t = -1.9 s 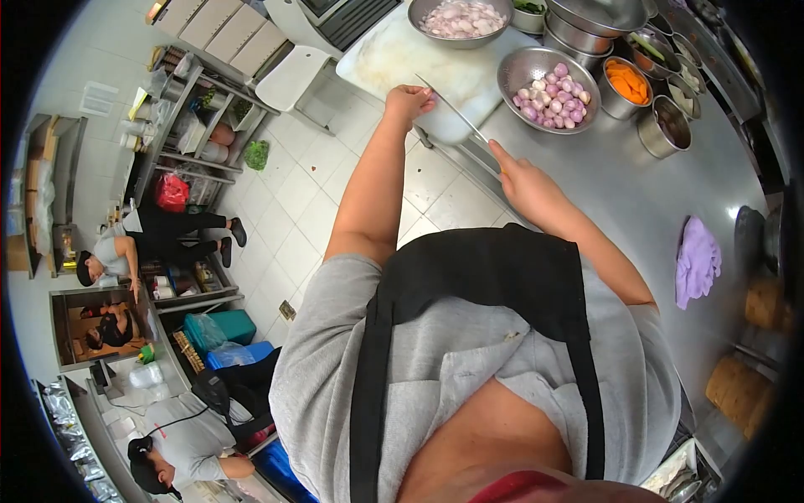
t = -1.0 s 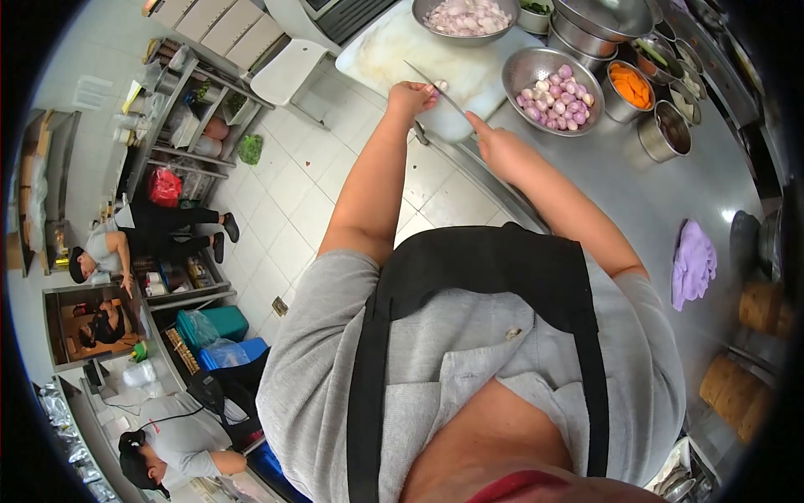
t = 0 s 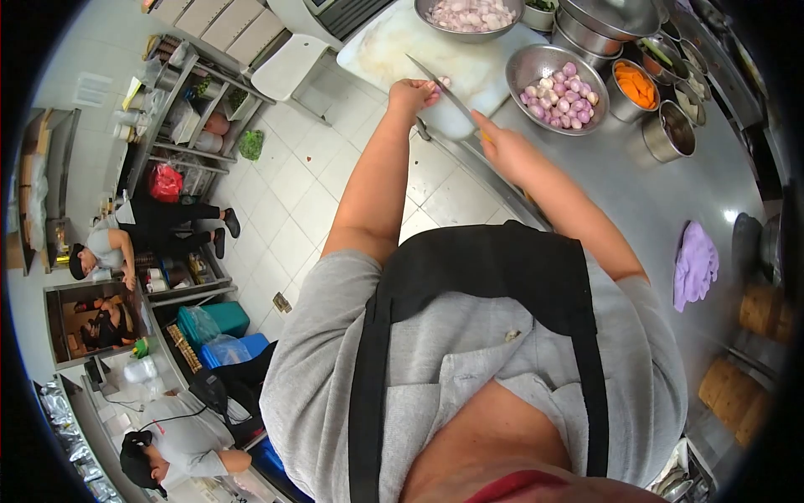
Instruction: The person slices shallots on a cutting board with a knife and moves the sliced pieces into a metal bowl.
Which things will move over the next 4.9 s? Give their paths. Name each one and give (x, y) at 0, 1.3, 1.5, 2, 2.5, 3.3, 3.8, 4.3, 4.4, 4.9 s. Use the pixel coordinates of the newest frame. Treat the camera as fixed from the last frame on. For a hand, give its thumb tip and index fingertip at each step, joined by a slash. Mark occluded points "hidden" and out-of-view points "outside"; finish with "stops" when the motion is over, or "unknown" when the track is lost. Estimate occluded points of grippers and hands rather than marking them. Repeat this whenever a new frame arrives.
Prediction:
chef's knife with yellow handle: (469, 114) (478, 124) (475, 122) (477, 123) (476, 101) (469, 124) (476, 121) (463, 112) (458, 108) (481, 129)
right hand: (488, 139)/(477, 108) (498, 151)/(489, 116) (495, 150)/(484, 116) (493, 141)/(481, 109) (489, 117)/(483, 84) (480, 139)/(473, 111) (493, 146)/(484, 115) (481, 136)/(469, 107) (474, 128)/(463, 100) (500, 158)/(490, 123)

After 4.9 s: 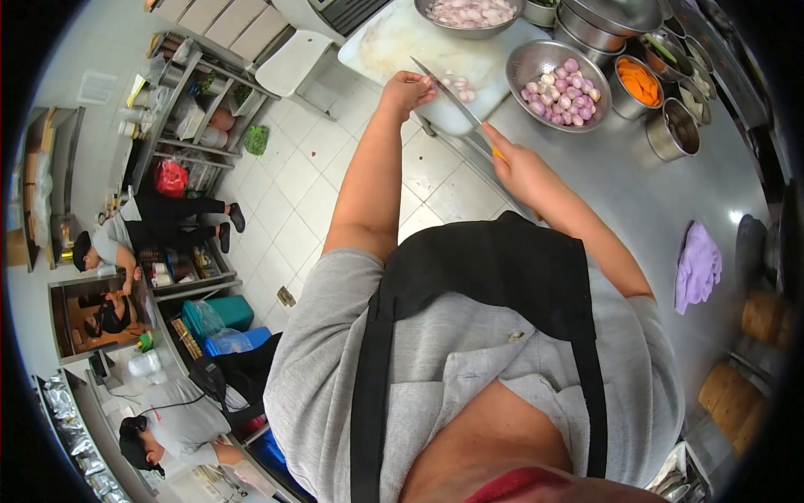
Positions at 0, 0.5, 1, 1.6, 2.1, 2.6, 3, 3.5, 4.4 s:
chef's knife with yellow handle: (480, 126) (472, 125) (480, 129) (484, 132) (483, 132) (466, 117) (485, 129) (483, 129) (472, 121)
left hand: (430, 75)/(423, 76) (428, 74)/(422, 76) (427, 75)/(423, 77) (426, 76)/(423, 78) (425, 75)/(424, 78) (426, 74)/(423, 78) (425, 75)/(424, 80) (426, 77)/(415, 81) (433, 86)/(404, 84)
right hand: (498, 155)/(489, 120) (488, 144)/(479, 113) (497, 157)/(488, 122) (499, 152)/(488, 119) (503, 159)/(491, 124) (481, 135)/(469, 104) (504, 146)/(487, 113) (499, 141)/(491, 119) (486, 126)/(478, 109)

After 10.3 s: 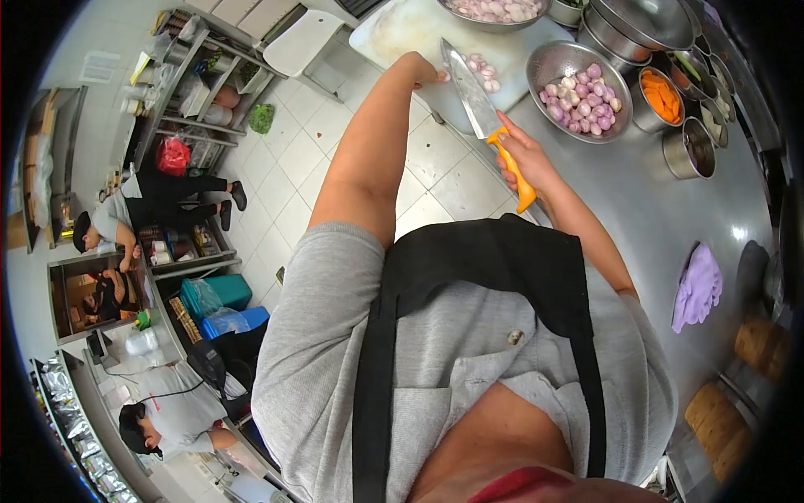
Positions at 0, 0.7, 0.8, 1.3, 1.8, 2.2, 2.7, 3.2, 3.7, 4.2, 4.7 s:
chef's knife with yellow handle: (487, 123) (483, 122) (487, 124) (482, 123) (483, 122) (480, 121) (495, 118) (487, 122) (479, 121) (470, 121) (488, 124)
left hand: (450, 78)/(423, 78) (450, 79)/(419, 78) (451, 78)/(420, 76) (453, 79)/(425, 79) (453, 77)/(424, 78) (449, 77)/(423, 76) (448, 71)/(442, 62) (450, 80)/(424, 72) (451, 80)/(423, 73) (451, 77)/(423, 72) (445, 65)/(424, 66)

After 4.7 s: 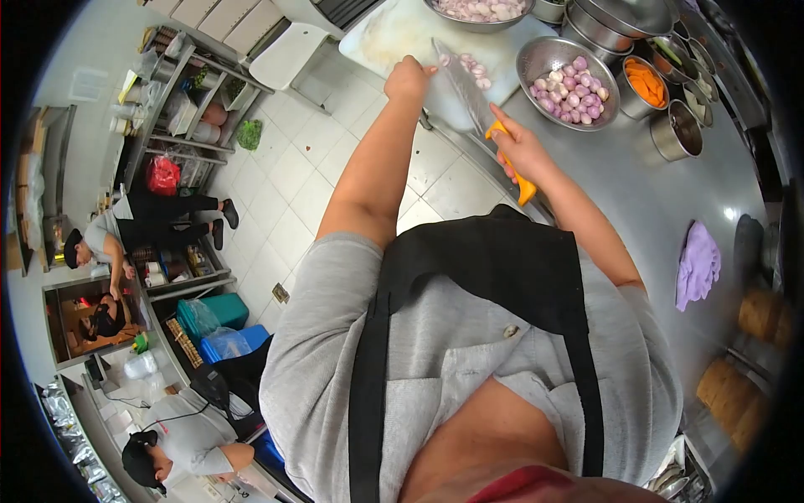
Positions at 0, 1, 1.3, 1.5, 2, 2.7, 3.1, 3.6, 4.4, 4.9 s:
chef's knife with yellow handle: (484, 119) (526, 131) (524, 139) (491, 126) (445, 122) (561, 75) (577, 69) (551, 23) (624, 51) (555, 99)
peeled shallot: (435, 70) (466, 66) (458, 66) (462, 65) (426, 59) outside hidden hidden hidden hidden
peeled shallot: hidden hidden hidden hidden hidden hidden hidden hidden (562, 87) (468, 53)
left hand: (436, 67)/(416, 68) (440, 59)/(447, 55) (405, 35)/(405, 33) (444, 46)/(423, 37) (428, 49)/(415, 39) outside outside outside (560, 107)/(558, 92) (467, 50)/(468, 44)
right hand: (494, 131)/(490, 108) (556, 174)/(542, 139) (533, 165)/(534, 136) (501, 149)/(504, 121) (454, 137)/(453, 108) (574, 101)/(571, 69) (590, 94)/(585, 61) (565, 32)/(552, 10) (631, 80)/(629, 39) (566, 121)/(556, 105)

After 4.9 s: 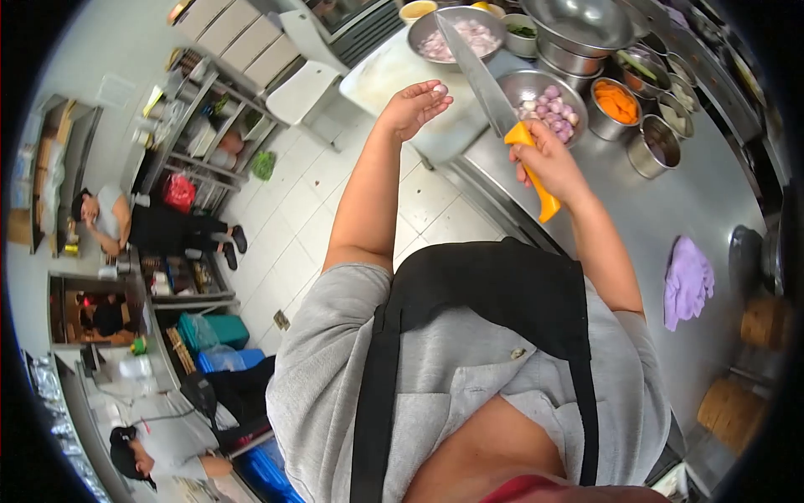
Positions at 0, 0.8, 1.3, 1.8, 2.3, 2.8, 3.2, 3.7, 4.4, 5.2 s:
chef's knife with yellow handle: (506, 122) (461, 144) (458, 140) (455, 137) (456, 143) (457, 145) (450, 139) (457, 148) (468, 139) (460, 145)
peeled shallot: (440, 91) (421, 109) (420, 108) (420, 108) (421, 109) (420, 109) (419, 109) (421, 109) (424, 108) (416, 107)
left hand: (437, 87)/(440, 82) (423, 103)/(418, 104) (426, 101)/(417, 102) (423, 101)/(415, 103) (422, 101)/(415, 103) (421, 101)/(415, 103) (421, 101)/(415, 103) (420, 102)/(415, 103) (428, 100)/(421, 104) (422, 111)/(410, 104)
right hand: (516, 141)/(509, 127) (472, 161)/(465, 132) (468, 152)/(457, 124) (464, 150)/(453, 120) (469, 161)/(459, 130) (468, 163)/(459, 133) (460, 153)/(451, 125) (467, 162)/(457, 133) (472, 152)/(468, 125) (467, 157)/(462, 130)

